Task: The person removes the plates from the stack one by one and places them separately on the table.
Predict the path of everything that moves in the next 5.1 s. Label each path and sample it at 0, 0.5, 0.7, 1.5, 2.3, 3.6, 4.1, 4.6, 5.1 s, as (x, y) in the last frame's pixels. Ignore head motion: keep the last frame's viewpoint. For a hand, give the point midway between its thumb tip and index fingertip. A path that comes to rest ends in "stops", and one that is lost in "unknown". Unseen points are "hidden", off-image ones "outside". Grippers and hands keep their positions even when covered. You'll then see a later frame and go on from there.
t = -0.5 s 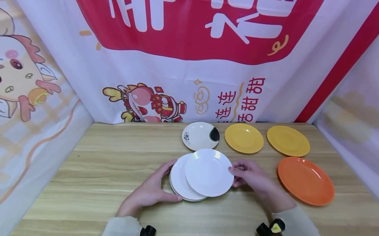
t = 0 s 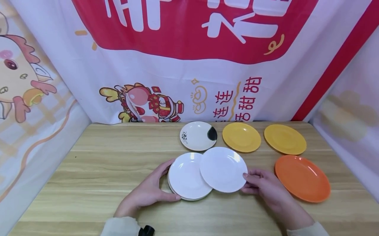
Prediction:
white plate: (224, 170) (239, 171) (243, 174) stops
right hand: (238, 175) (253, 180) (257, 183) (260, 188) (259, 189) (209, 171) (204, 177) stops

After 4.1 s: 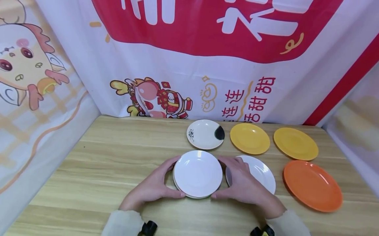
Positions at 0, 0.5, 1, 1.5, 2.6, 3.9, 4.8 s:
white plate: (198, 174) (198, 174) (198, 174) (198, 173) (192, 171) (160, 133) (161, 133)
left hand: (181, 173) (182, 173) (181, 172) (178, 167) (171, 165) (141, 138) (143, 136)

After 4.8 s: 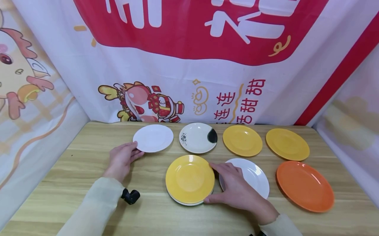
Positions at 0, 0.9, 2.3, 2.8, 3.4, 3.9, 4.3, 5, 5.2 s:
left hand: (134, 142) (137, 144) (135, 137) (150, 149) (164, 167) (167, 172) (167, 174) (165, 173) (164, 172)

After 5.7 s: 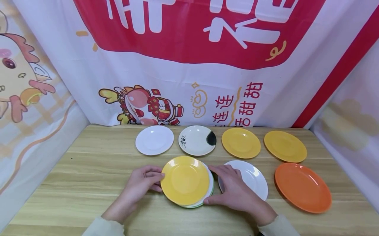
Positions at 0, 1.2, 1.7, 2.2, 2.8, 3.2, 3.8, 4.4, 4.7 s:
yellow plate: (185, 180) (177, 176) (167, 174) (151, 176) (140, 179) (137, 181) (134, 182) stops
left hand: (161, 173) (153, 171) (142, 171) (128, 175) (118, 178) (113, 178) (112, 179) (111, 178) (108, 174)

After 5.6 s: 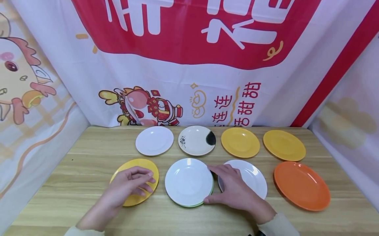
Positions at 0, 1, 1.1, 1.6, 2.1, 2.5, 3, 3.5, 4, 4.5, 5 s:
white plate: (189, 182) (189, 182) (189, 182) (189, 182) (188, 182) (188, 182) (187, 181) (187, 181) (187, 180) (183, 175) (169, 164)
left hand: (150, 173) (163, 175) (164, 175) (166, 175) (166, 174) (166, 174) (165, 173) (165, 173) (163, 173) (159, 171) (144, 163)

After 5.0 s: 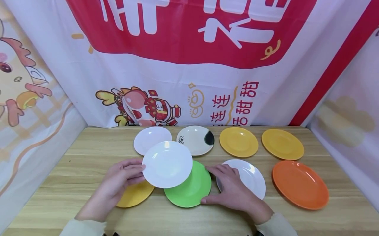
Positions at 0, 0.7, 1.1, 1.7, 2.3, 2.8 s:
white plate: (168, 165) (138, 157) (126, 156) (111, 156) (100, 158) (99, 162)
left hand: (142, 164) (116, 164) (104, 164) (89, 167) (79, 168) (81, 171)

